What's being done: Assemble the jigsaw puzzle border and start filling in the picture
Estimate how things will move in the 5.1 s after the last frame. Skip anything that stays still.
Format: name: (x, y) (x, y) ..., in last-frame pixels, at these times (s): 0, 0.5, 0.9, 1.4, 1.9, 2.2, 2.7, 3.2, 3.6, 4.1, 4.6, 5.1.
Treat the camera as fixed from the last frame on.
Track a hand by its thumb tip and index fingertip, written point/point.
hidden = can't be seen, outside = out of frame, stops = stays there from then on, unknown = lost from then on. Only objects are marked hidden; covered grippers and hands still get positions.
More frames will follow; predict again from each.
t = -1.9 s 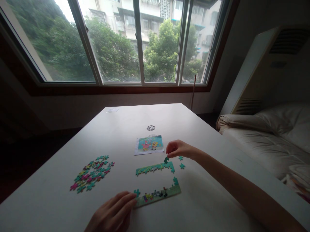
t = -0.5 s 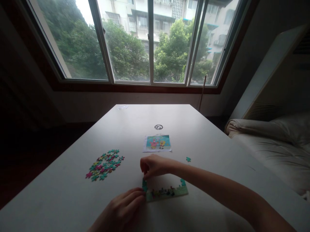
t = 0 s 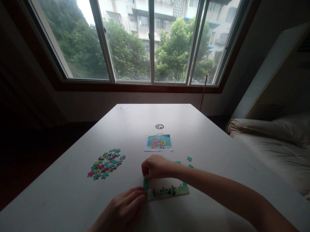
teal jigsaw edge piece: (189, 159) (189, 159) (189, 159) (189, 157) (187, 155) (188, 155) (168, 158) (145, 175) (146, 175) (146, 174) stops
left hand: (141, 204)/(150, 203) (140, 199)/(149, 192) (142, 200)/(151, 189) (142, 201)/(149, 191) (141, 200)/(149, 190) (141, 200)/(149, 190) (140, 199)/(149, 189) (139, 199)/(149, 191) (139, 198)/(150, 191) (138, 196)/(149, 188) (139, 197)/(150, 183) (138, 198)/(150, 182)
right hand: (147, 179)/(145, 177) (177, 148)/(177, 150) (189, 150)/(189, 149) (189, 160)/(186, 157) (189, 158)/(188, 155) (191, 157)/(188, 155) (170, 159)/(169, 158) (148, 171)/(146, 172) (149, 171)/(146, 172) (148, 171)/(146, 169) stops

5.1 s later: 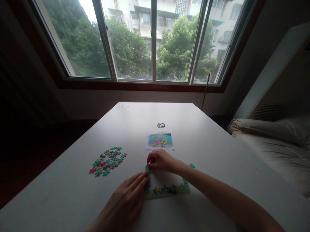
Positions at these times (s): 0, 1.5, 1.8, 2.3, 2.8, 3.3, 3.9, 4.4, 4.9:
left hand: (139, 195)/(151, 180) (138, 194)/(150, 177) (135, 189)/(146, 179) (136, 189)/(147, 178) (142, 197)/(148, 196) (141, 192)/(145, 185) (146, 197)/(145, 181) (146, 198)/(147, 186) (146, 207)/(153, 197)
right hand: (150, 167)/(147, 164) (150, 168)/(150, 164) (150, 169)/(150, 164) (150, 166)/(151, 163) (153, 171)/(153, 164) (152, 170)/(151, 165) (152, 170)/(151, 166) (153, 170)/(151, 166) (181, 160)/(180, 157)

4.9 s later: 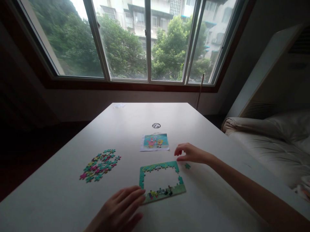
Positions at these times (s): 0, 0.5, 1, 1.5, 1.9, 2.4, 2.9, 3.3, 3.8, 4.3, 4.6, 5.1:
teal jigsaw edge piece: (187, 166) (189, 166) (179, 171) stops
right hand: (177, 160)/(175, 158) (190, 171)/(190, 166) (178, 170)/(179, 170) (178, 172)/(177, 172) (178, 172)/(177, 173) (179, 163)/(175, 162) (178, 167)/(173, 163) (178, 168)/(174, 163) (178, 168)/(173, 162) (179, 168)/(174, 163) (179, 165)/(174, 162) (180, 162)/(175, 163)

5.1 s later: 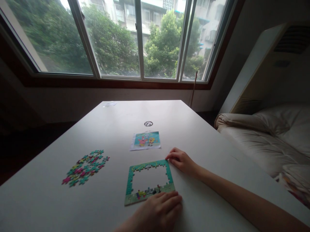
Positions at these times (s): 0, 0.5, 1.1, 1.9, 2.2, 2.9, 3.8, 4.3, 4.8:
left hand: (177, 214)/(184, 208) (161, 201)/(173, 190) (127, 201)/(131, 165) (127, 199)/(132, 165) (127, 199)/(131, 164) (128, 200)/(131, 165) (120, 176)/(125, 181) (124, 186)/(128, 184) (148, 229)/(158, 220)
right hand: (171, 160)/(166, 161) (170, 163)/(167, 156) (175, 198)/(166, 159) (176, 196)/(166, 161) (175, 195)/(166, 162) (174, 195)/(166, 164) (174, 184)/(167, 162) (174, 187)/(167, 167) (173, 184)/(166, 169)

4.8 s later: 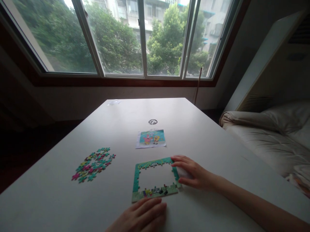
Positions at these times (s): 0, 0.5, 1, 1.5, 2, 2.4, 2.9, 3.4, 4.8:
left hand: (157, 227)/(167, 219) (155, 226)/(168, 211) (163, 222)/(175, 211) (168, 214)/(178, 202) (169, 214)/(179, 204) (169, 214)/(178, 205) (169, 213)/(178, 204) (169, 215)/(178, 205) (172, 221)/(179, 199)
right hand: (180, 183)/(172, 167) (180, 186)/(172, 171) (180, 186)/(173, 172) (181, 186)/(173, 172) (182, 188)/(173, 169) (184, 192)/(174, 172) stops

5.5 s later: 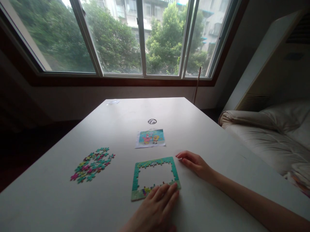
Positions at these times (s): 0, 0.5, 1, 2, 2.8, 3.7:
left hand: (168, 221)/(179, 194) (170, 225)/(178, 193) (174, 231)/(179, 193) outside/(179, 197) (155, 193)/(162, 169) (151, 192)/(153, 163)
right hand: (184, 160)/(178, 159) (180, 174)/(176, 168) (180, 181)/(181, 176) (180, 182)/(172, 169) (180, 182)/(172, 169) unknown

